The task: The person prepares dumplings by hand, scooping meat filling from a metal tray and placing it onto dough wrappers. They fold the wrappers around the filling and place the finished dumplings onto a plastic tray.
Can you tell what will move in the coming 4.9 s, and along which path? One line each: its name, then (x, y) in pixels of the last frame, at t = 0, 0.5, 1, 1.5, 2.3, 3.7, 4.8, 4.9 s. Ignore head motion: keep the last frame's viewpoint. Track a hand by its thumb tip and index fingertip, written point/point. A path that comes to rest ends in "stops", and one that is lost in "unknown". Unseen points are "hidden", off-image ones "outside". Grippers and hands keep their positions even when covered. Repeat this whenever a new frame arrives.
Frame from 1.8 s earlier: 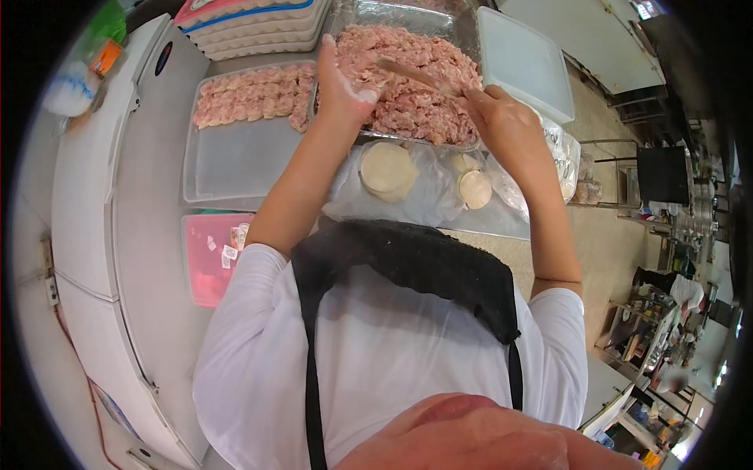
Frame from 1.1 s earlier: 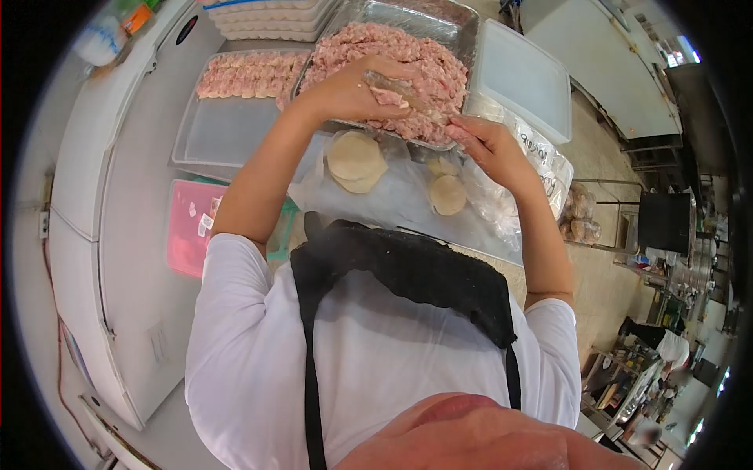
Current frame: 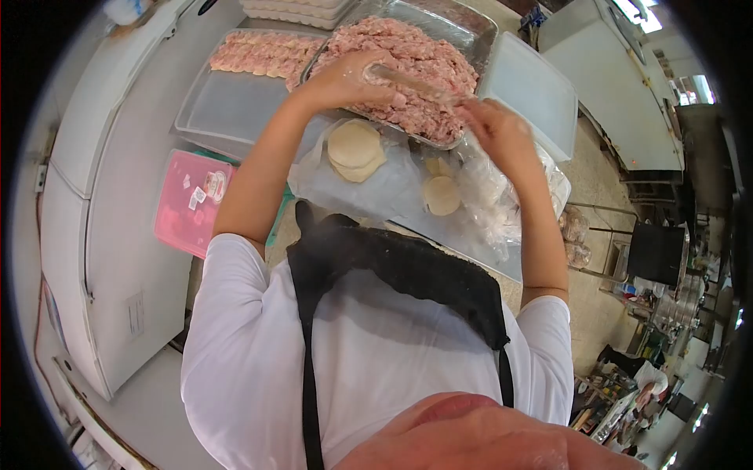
metal spreading knife: (421, 87) (421, 79) (420, 83) (440, 101) (443, 119) (384, 56) (412, 94) (408, 97)
dumpling wrapper with meat filling: (376, 74) (280, 80) (270, 80) (285, 79) stops
dumpling wrapper with meat filling: hidden hidden hidden hidden (362, 141) (356, 47) (387, 76) (392, 83)
left hand: (388, 94)/(391, 64) (284, 96)/(284, 71) (269, 94)/(263, 63) (287, 86)/(279, 53) (363, 154)/(364, 149) (326, 15)/(359, 14) (396, 107)/(408, 84) (395, 108)/(399, 82)
right hand: (467, 114)/(468, 104) (444, 115)/(446, 106) (424, 117)/(423, 115) (449, 126)/(444, 129) (454, 121)/(463, 119) (395, 86)/(400, 80) (453, 126)/(444, 119) (447, 122)/(442, 110)

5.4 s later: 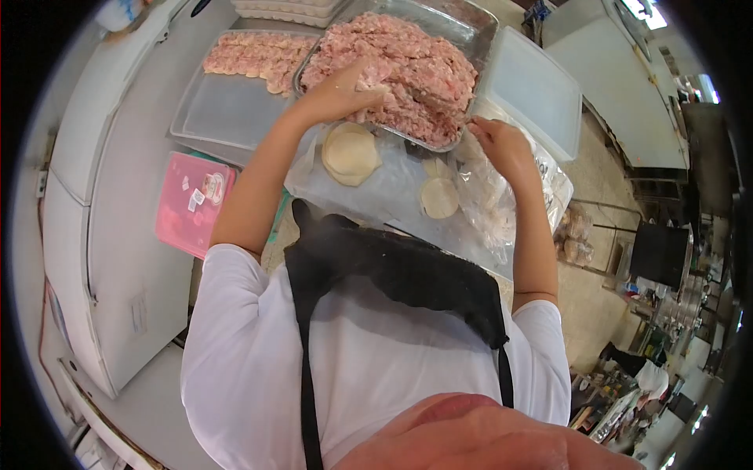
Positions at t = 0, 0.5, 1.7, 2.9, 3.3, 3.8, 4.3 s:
metal spreading knife: (442, 107) (414, 96) (416, 92) (456, 122) (437, 139) (449, 135) (424, 101)
dumpling wrapper with meat filling: (372, 80) (376, 78) (294, 71) (261, 83) stops
left hand: (385, 100)/(377, 78) (389, 98)/(382, 64) (302, 87)/(306, 54) (329, 160)/(341, 139) (347, 163)/(352, 150) (348, 130)/(348, 130) (356, 146)/(365, 140)
right hand: (473, 126)/(473, 122) (447, 122)/(449, 115) (426, 108)/(421, 105) (482, 124)/(503, 130) (448, 143)/(460, 151) (464, 144)/(478, 147) (421, 111)/(434, 114)

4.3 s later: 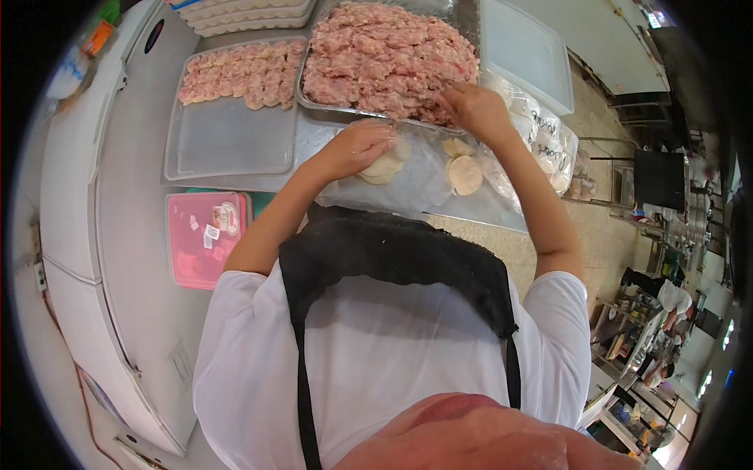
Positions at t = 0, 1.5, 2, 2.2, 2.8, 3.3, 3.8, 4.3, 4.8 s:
metal spreading knife: (442, 89) (399, 65) (417, 85) (410, 87) (446, 71) (428, 77) (431, 71) (425, 64) (485, 115)
dumpling wrapper with meat filling: (382, 147) (357, 52) (365, 68) (362, 71) (366, 58) (374, 64) (249, 79) (236, 103) (237, 103)
left hand: (389, 147)/(393, 139) (332, 19)/(363, 22) (388, 98)/(385, 55) (378, 91)/(374, 68) (386, 79)/(394, 37) (397, 85)/(388, 48) (260, 90)/(252, 68) (243, 112)/(219, 88) (280, 113)/(268, 87)
right hand: (443, 100)/(454, 100) (449, 96)/(442, 81) (456, 108)/(441, 99) (444, 101)/(435, 89) (478, 106)/(471, 98) (472, 99)/(467, 90) (449, 101)/(446, 90) (444, 103)/(433, 105) (512, 115)/(527, 119)

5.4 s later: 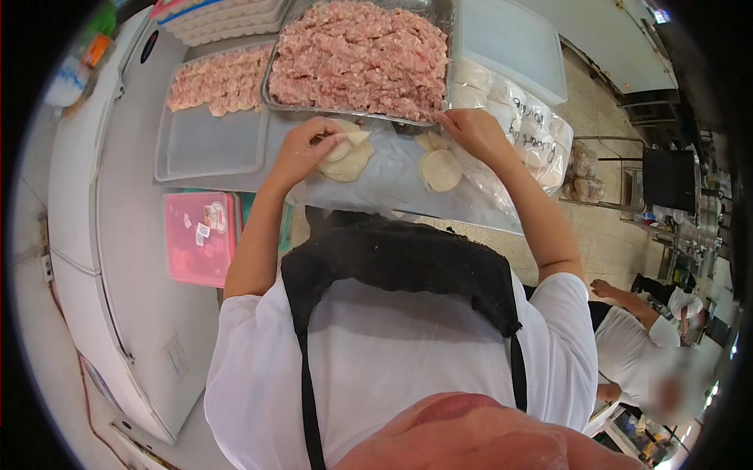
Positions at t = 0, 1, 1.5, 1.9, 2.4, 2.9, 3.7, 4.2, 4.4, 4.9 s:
metal spreading knife: (421, 121) (372, 46) (364, 57) (419, 57) (411, 90) (435, 71) (274, 83) (349, 87) (363, 86) (434, 102)
dumpling wrapper with meat filling: (342, 142) (338, 52) (323, 33) (336, 34) (359, 77) (353, 70) (236, 87) (188, 122) (200, 115) (203, 113)
left hand: (338, 140)/(339, 136) (295, 24)/(341, 21) (266, 14)/(318, 11) (334, 29)/(343, 16) (369, 89)/(370, 57) (377, 86)/(374, 41) (250, 102)/(250, 70) (195, 129)/(185, 109) (207, 120)/(191, 97) (242, 116)/(237, 88)
right hand: (439, 117)/(451, 126) (383, 65)/(376, 81) (409, 88)/(412, 77) (450, 72)/(443, 67) (444, 103)/(441, 91) (477, 97)/(468, 89) (330, 99)/(329, 85) (356, 130)/(356, 126) (371, 134)/(367, 131) (473, 104)/(496, 109)

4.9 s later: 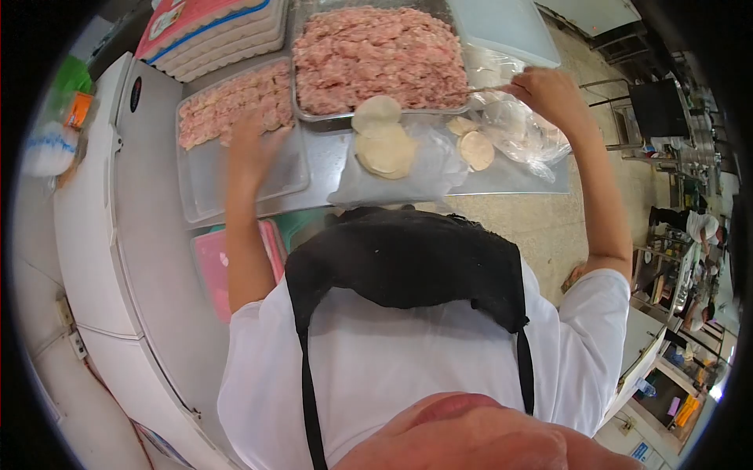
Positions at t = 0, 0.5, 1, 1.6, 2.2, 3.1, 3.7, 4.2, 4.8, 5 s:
metal spreading knife: (473, 90) (462, 100) (464, 61) (382, 53) (463, 94) (408, 67) (429, 95) (425, 77) (424, 80) (420, 73)
dumpling wrapper with meat filling: (376, 115) (378, 113) (376, 67) (335, 33) (355, 100) (347, 57) (263, 72) (338, 84) (384, 76) (375, 70)
left hand: (285, 133)/(272, 106) (382, 130)/(376, 126) (363, 55)/(362, 44) (275, 27)/(328, 13) (323, 82)/(350, 75) (298, 39)/(343, 31) (286, 83)/(269, 52) (357, 93)/(341, 47) (403, 90)/(394, 61) (401, 82)/(386, 68)
right hand: (509, 88)/(525, 89) (483, 101)/(496, 106) (483, 68)/(469, 81) (420, 74)/(421, 65) (485, 91)/(499, 92) (461, 82)/(459, 72) (467, 89)/(473, 88) (448, 81)/(451, 101) (466, 89)/(456, 79) (465, 84)/(459, 76)

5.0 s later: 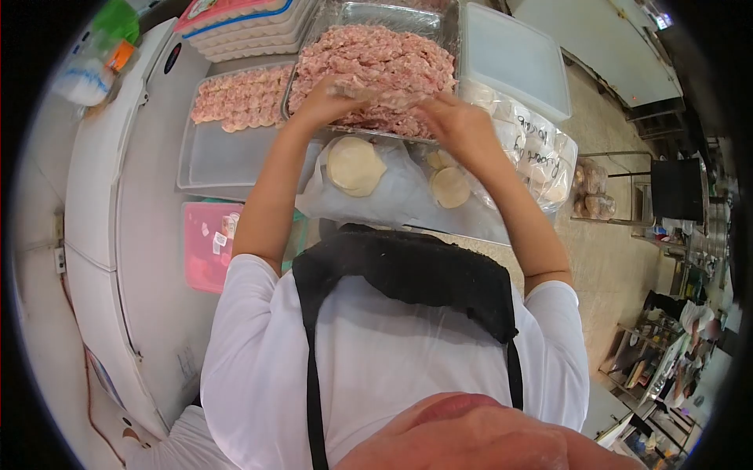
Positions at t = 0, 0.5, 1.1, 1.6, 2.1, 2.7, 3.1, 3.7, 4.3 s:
metal spreading knife: (382, 96) (398, 105) (377, 91) (405, 94) (373, 87) (423, 103) (420, 131) (407, 70) (348, 77)
dumpling wrapper with meat filling: (347, 88) (369, 93) (339, 86) (208, 139) (215, 123) stops
dumpling wrapper with meat filling: hidden hidden hidden hidden (360, 164) (360, 164) (355, 158) (339, 76) (324, 51)
left hand: (370, 103)/(364, 88) (391, 116)/(393, 86) (355, 101)/(354, 74) (215, 143)/(206, 125) (221, 127)/(204, 105) (342, 167)/(348, 150) (356, 156)/(358, 152) (323, 66)/(336, 58) (271, 39)/(319, 36)
right hand: (425, 112)/(425, 105) (443, 128)/(435, 116) (424, 117)/(424, 103) (415, 122)/(418, 111) (389, 122)/(387, 142) (448, 107)/(466, 105) (432, 136)/(447, 141) (418, 80)/(408, 87) (386, 104)/(389, 96)

